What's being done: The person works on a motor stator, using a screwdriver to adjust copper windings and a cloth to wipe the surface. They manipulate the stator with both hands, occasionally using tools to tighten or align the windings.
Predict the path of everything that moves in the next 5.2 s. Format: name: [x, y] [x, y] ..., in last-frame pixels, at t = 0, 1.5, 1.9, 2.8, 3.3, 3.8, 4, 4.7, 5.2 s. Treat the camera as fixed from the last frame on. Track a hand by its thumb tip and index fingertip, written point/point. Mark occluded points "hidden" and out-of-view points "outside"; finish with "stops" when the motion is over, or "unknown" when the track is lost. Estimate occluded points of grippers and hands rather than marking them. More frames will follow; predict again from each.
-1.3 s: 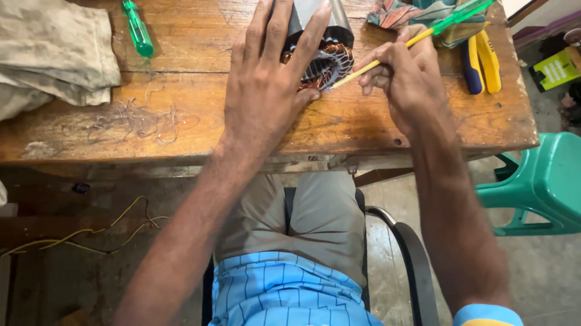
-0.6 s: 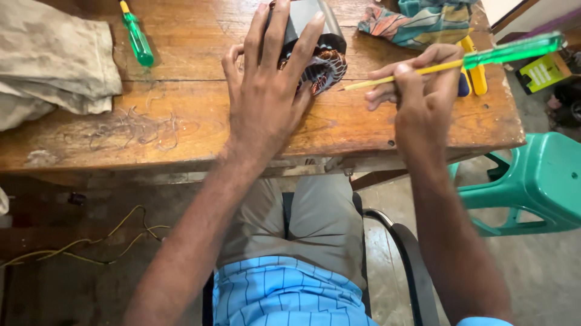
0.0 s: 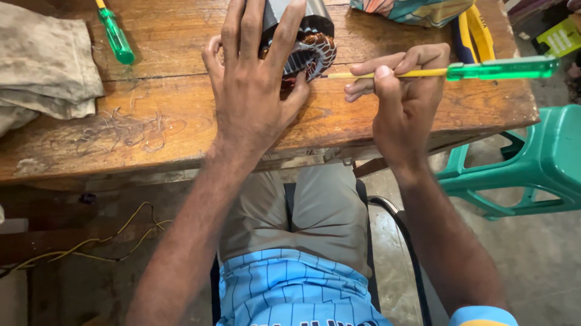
motor stator with copper windings: [298, 38] [298, 37] [298, 37] [297, 40] [293, 37] [296, 37] [297, 40] [284, 32] [284, 30]
long green-handled screwdriver with yellow shaft: [438, 72] [419, 80] [421, 82] [355, 43] [420, 40] [389, 23] [381, 22] [522, 65] [370, 83]
left hand: [301, 76]/[293, 13] [294, 71]/[297, 10] [293, 71]/[296, 11] [291, 69]/[295, 6] [297, 86]/[288, 85] [297, 68]/[289, 68] [297, 63]/[286, 53] [318, 81]/[314, 86] [290, 71]/[327, 29]
right hand: [386, 68]/[402, 70] [368, 71]/[386, 76] [366, 75]/[385, 78] outside/[352, 35] [365, 50]/[378, 45] [356, 35]/[359, 28] [351, 35]/[357, 29] [478, 58]/[495, 42] [341, 89]/[337, 78]

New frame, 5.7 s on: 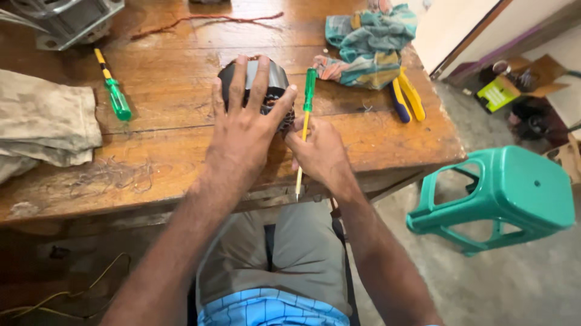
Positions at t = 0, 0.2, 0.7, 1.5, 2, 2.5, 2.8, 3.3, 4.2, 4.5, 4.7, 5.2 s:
long green-handled screwdriver with yellow shaft: [305, 129] [301, 126] [299, 124] [303, 117] [341, 102] [361, 149] [355, 146] [355, 144] [345, 114] [377, 108] [371, 128] [352, 141]
left hand: [267, 133]/[292, 93] [266, 129]/[294, 90] [268, 125]/[295, 88] [271, 129]/[295, 88] [261, 126]/[293, 89] [265, 117]/[293, 88] [268, 121]/[292, 88] [268, 119]/[293, 88] [275, 123]/[293, 85] [272, 119]/[293, 87] [265, 117]/[293, 85] [277, 116]/[294, 84]
right hand: [287, 134]/[290, 135] [286, 129]/[290, 131] [280, 127]/[289, 126] [289, 131]/[296, 129] [330, 102]/[326, 108] [333, 143]/[355, 139] [330, 138]/[350, 135] [332, 138]/[348, 135] [326, 111]/[335, 106] [352, 105]/[365, 103] [343, 121]/[361, 120] [329, 132]/[343, 129]

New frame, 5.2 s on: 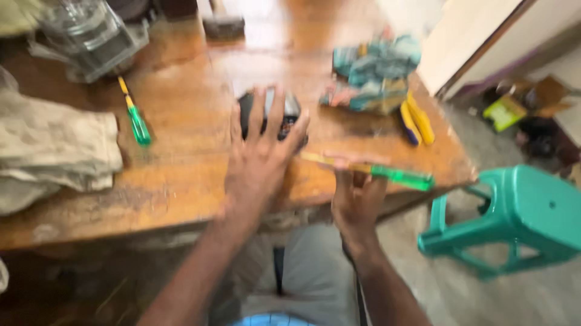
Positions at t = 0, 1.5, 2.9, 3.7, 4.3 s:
long green-handled screwdriver with yellow shaft: [363, 168] [335, 105] [502, 206] [512, 207] [508, 208]
left hand: [289, 143]/[306, 113] [290, 154]/[314, 114] [291, 161]/[285, 160] [287, 160]/[277, 155] [288, 158]/[280, 163]
right hand: [340, 158]/[354, 155] [319, 93]/[318, 90] [471, 191]/[486, 178] [481, 193]/[500, 179] [478, 191]/[498, 176]

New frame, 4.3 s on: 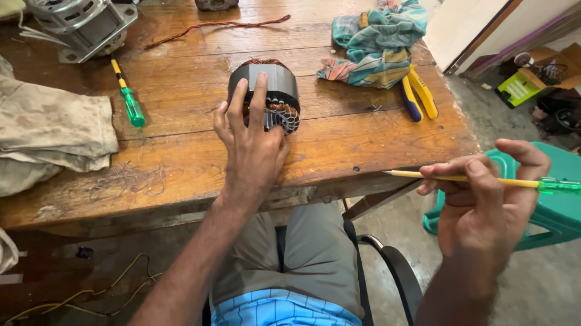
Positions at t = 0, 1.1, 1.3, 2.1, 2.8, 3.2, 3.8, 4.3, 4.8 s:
motor stator with copper windings: [265, 96] [265, 94] [265, 95] [265, 94] [270, 99] [258, 97] [279, 77] stops
long green-handled screwdriver with yellow shaft: [508, 182] [484, 179] [490, 181] [484, 182] [392, 169] [429, 164] [419, 144] [383, 137] [393, 134]
left hand: [285, 136]/[277, 141] [292, 133]/[280, 124] [292, 133]/[282, 130] [293, 131]/[286, 132] [255, 94]/[263, 79] [258, 83]/[266, 74] [282, 96]/[284, 80] [286, 110]/[282, 93] [286, 109]/[283, 95]
right hand: [477, 165]/[500, 149] [447, 162]/[474, 144] [450, 163]/[477, 148] [477, 166]/[475, 150] [387, 168]/[370, 137] [432, 158]/[403, 126] [402, 124]/[402, 118] [362, 127]/[358, 118] [379, 128]/[372, 124]

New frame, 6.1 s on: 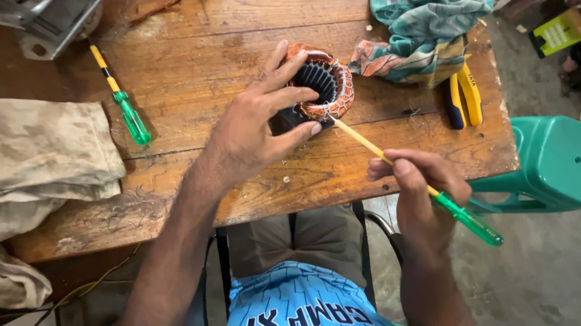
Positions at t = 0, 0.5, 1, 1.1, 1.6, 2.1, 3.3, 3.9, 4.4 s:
long green-handled screwdriver with yellow shaft: [418, 181] [412, 173] [463, 122] [471, 137] [441, 162] [419, 170] [441, 172] [418, 163] [397, 151]
left hand: [317, 132]/[312, 102] [317, 130]/[312, 101] [318, 130]/[313, 97] [323, 127]/[316, 96] [317, 114]/[311, 111] [294, 144]/[284, 127] [314, 141]/[302, 132] [317, 160]/[312, 148] [316, 128]/[311, 110]
right hand: [404, 163]/[394, 153] [404, 154]/[391, 144] [477, 122]/[463, 104] [481, 129]/[464, 115] [445, 153]/[428, 144] [412, 156]/[398, 145] [435, 156]/[422, 147] [408, 144]/[394, 137] [399, 141]/[383, 135]

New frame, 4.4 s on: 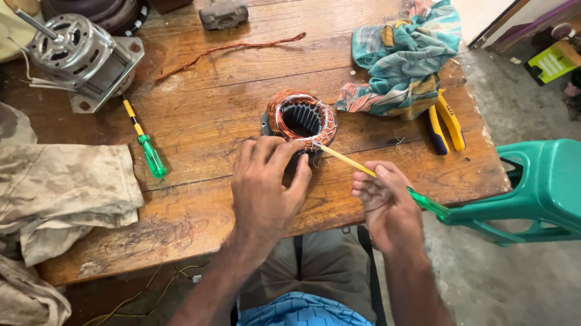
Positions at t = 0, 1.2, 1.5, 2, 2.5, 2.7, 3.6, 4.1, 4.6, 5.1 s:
long green-handled screwdriver with yellow shaft: [385, 179] [430, 199] [405, 199] [392, 194] [386, 157] [380, 163] [450, 182] [454, 186] [437, 184] [440, 199]
left hand: [305, 161]/[299, 146] [322, 161]/[314, 160] [312, 160]/[307, 143] [311, 151]/[305, 137] [307, 149]/[297, 131] [307, 149]/[301, 135] [298, 116]/[288, 104] [314, 127]/[300, 129] [312, 84]/[312, 96] [313, 77]/[309, 50]
right hand: [385, 170]/[370, 165] [429, 187]/[414, 179] [391, 182]/[381, 170] [376, 176]/[370, 167] [384, 148]/[374, 145] [380, 152]/[375, 151] [456, 172]/[440, 170] [457, 174]/[441, 172] [436, 169]/[422, 162] [429, 184]/[411, 163]

